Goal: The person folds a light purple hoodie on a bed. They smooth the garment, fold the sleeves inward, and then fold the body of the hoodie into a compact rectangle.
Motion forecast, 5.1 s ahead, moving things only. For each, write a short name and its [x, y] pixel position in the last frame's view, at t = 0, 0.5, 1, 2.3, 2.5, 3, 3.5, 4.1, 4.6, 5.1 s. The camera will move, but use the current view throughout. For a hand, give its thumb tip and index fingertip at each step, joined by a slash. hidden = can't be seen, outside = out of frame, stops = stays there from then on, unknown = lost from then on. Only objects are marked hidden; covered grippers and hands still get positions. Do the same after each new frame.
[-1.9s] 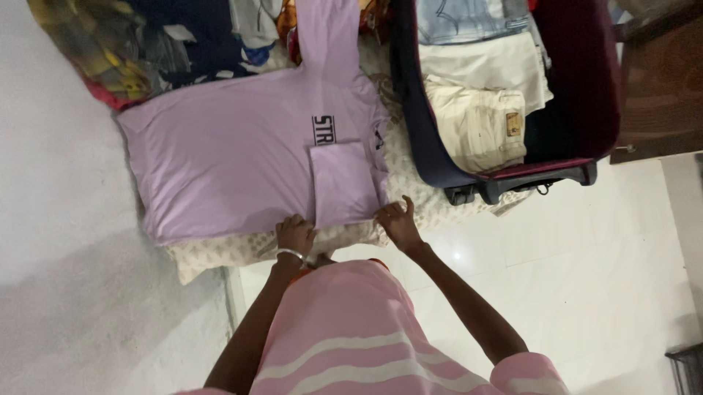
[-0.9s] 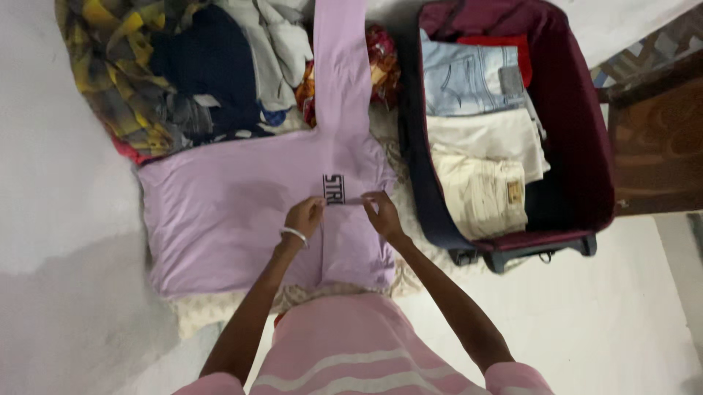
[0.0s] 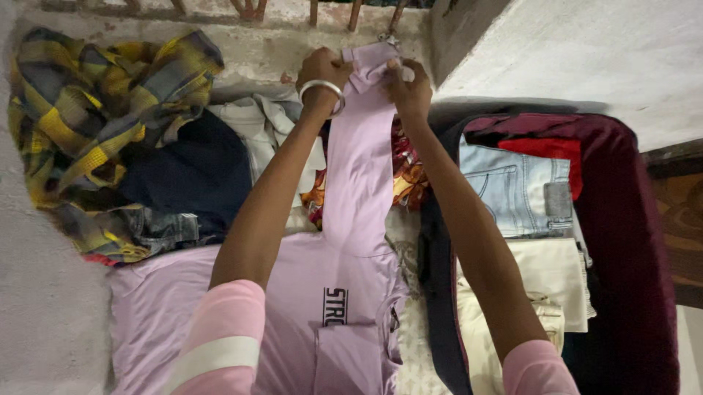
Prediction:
light purple hoodie: [291, 313] [295, 312] [288, 336] outside [249, 394] outside [239, 389] outside outside outside
left hand: [352, 61]/[338, 67] [360, 87]/[343, 87] [369, 167]/[352, 180] [317, 371]/[311, 362] [322, 381]/[320, 378] [313, 373]/[306, 363] [329, 281]/[317, 267] [316, 250]/[311, 250] [319, 256]/[311, 253] [321, 284]/[315, 280]
right hand: [393, 62]/[399, 60] [386, 82]/[381, 81] [389, 186]/[384, 177] [342, 379]/[337, 370] [348, 386]/[342, 379] [362, 386]/[365, 369] [378, 269]/[387, 256] [382, 247]/[387, 245] [373, 254]/[381, 242] [378, 269]/[381, 263]

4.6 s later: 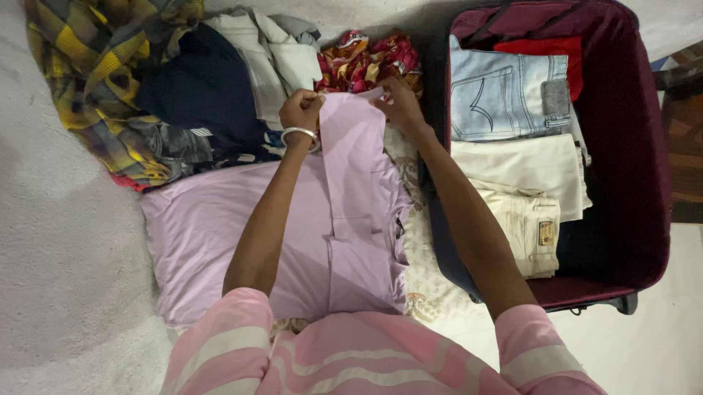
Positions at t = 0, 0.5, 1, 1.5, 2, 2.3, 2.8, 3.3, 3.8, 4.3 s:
light purple hoodie: [291, 239] [287, 243] [265, 256] [274, 246] [273, 241] [273, 243] [278, 240] [271, 255] [270, 277] [269, 280]
left hand: [324, 98]/[316, 96] [328, 122]/[322, 119] [336, 220]/[334, 211] [328, 226]/[329, 218] [335, 174]/[328, 176] [327, 165]/[322, 169] [354, 208]/[349, 183] [347, 263]/[346, 238] [346, 308]/[341, 285] [312, 362]/[304, 332]
right hand: [377, 100]/[383, 87] [382, 108]/[385, 101] [394, 196]/[386, 189] [383, 211]/[389, 200] [380, 164]/[386, 162] [385, 154]/[385, 154] [352, 207]/[353, 183] [354, 261]/[358, 235] [351, 308]/[352, 283] [362, 360]/[365, 328]

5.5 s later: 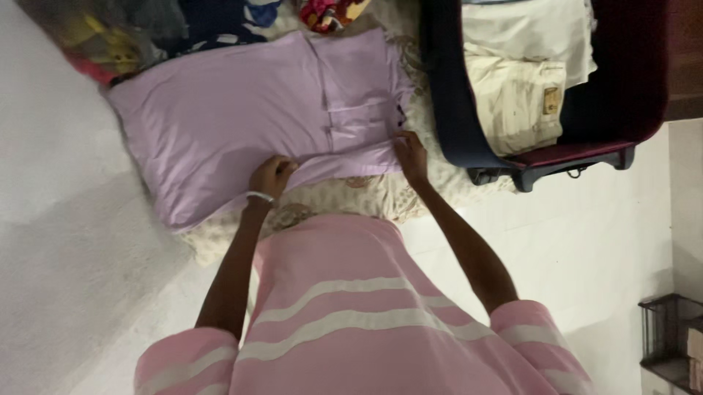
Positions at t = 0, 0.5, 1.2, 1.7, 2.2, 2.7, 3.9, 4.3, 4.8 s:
light purple hoodie: [261, 118] [271, 114] [272, 111] [265, 115] [256, 112] [262, 118] [276, 149] [263, 146] [274, 140]
left hand: [296, 168]/[291, 164] [237, 205]/[231, 200] [192, 213]/[184, 202] [159, 204]/[159, 202] [167, 190]/[146, 177] [163, 190]/[168, 200] [171, 236]/[167, 239] [158, 196]/[147, 192] [154, 129]/[125, 101]
right hand: [399, 144]/[399, 138] [398, 134]/[401, 130] [394, 133]/[396, 130] [396, 126]/[397, 124] [360, 152]/[365, 133] [390, 155]/[387, 157] [426, 160]/[420, 160] [402, 146]/[412, 137] [385, 60]/[387, 48]

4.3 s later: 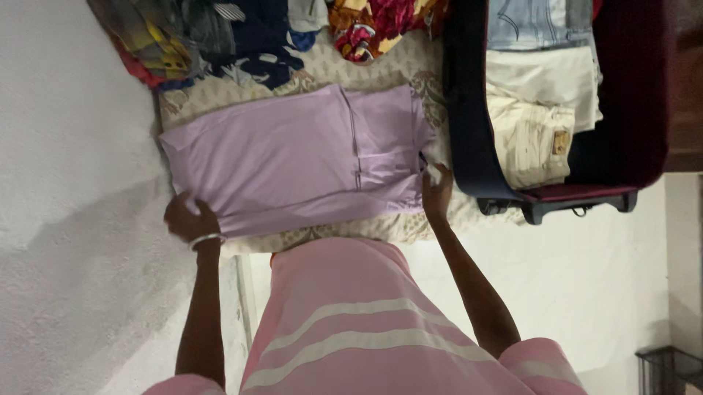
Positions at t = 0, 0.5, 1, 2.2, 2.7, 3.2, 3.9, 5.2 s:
light purple hoodie: [299, 160] [308, 156] [315, 153] [323, 171] [320, 171] [324, 171] [317, 172] [309, 186]
left hand: [195, 199]/[186, 194] [197, 136]/[176, 109] [182, 112]/[179, 106] [196, 149]/[194, 147] [196, 151]/[175, 156] [207, 153]/[192, 141] [247, 142]/[214, 126] [221, 239]/[234, 252]
right hand: [428, 171]/[437, 164] [417, 91]/[420, 81] [418, 86]/[417, 82] [419, 115]/[414, 106] [425, 131]/[421, 120] [418, 125]/[425, 104] [396, 130]/[424, 104] [225, 165]/[211, 149]

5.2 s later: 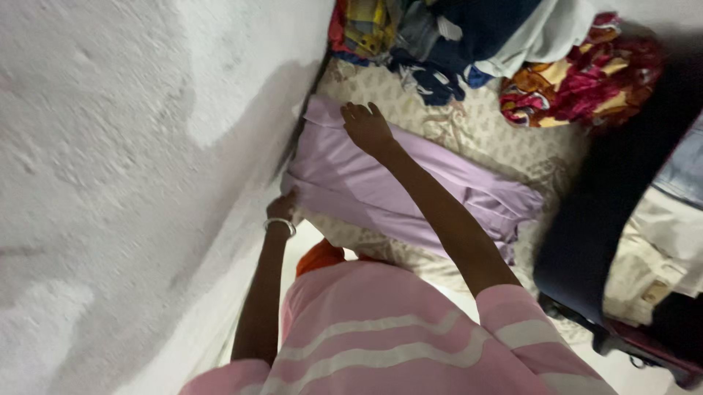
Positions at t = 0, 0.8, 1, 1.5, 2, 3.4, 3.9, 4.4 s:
light purple hoodie: [401, 192] [403, 197] [402, 200] [403, 198] [418, 198] [424, 188] [419, 196] [421, 213]
left hand: [296, 187]/[295, 204] [310, 213]/[305, 207] [315, 216]/[309, 207] [315, 207]/[300, 197] [332, 218]/[325, 209] [371, 210]/[364, 195] [349, 191]/[341, 182] [388, 153]/[376, 144]
right hand: [347, 128]/[346, 108] [340, 109]/[334, 104] [359, 118]/[353, 113] [352, 121]/[340, 114] [365, 114]/[360, 110] [411, 169]/[421, 145] [352, 222]/[362, 194] [331, 234]/[354, 212]

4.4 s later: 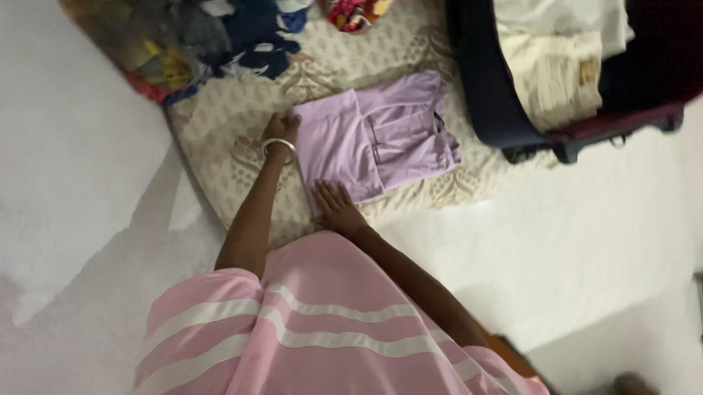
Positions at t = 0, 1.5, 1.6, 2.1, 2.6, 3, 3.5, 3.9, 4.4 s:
light purple hoodie: [371, 140] [396, 109] [389, 111] [393, 111] [410, 105] [405, 99] [412, 100] [420, 92] [408, 108]
left hand: [302, 119]/[287, 121] [363, 36]/[358, 44] [377, 38]/[373, 44] [408, 50]/[402, 44] [416, 77]/[417, 61] [406, 88]/[404, 57] [412, 90]/[412, 56] [416, 83]/[417, 48] [437, 85]/[441, 49]
right hand: [317, 222]/[317, 189] [408, 156]/[410, 152] [414, 155]/[416, 151] [433, 152]/[431, 153] [415, 137]/[422, 121] [374, 141]/[380, 114] [378, 150]/[390, 115] [385, 138]/[398, 106] [398, 116]/[425, 94]

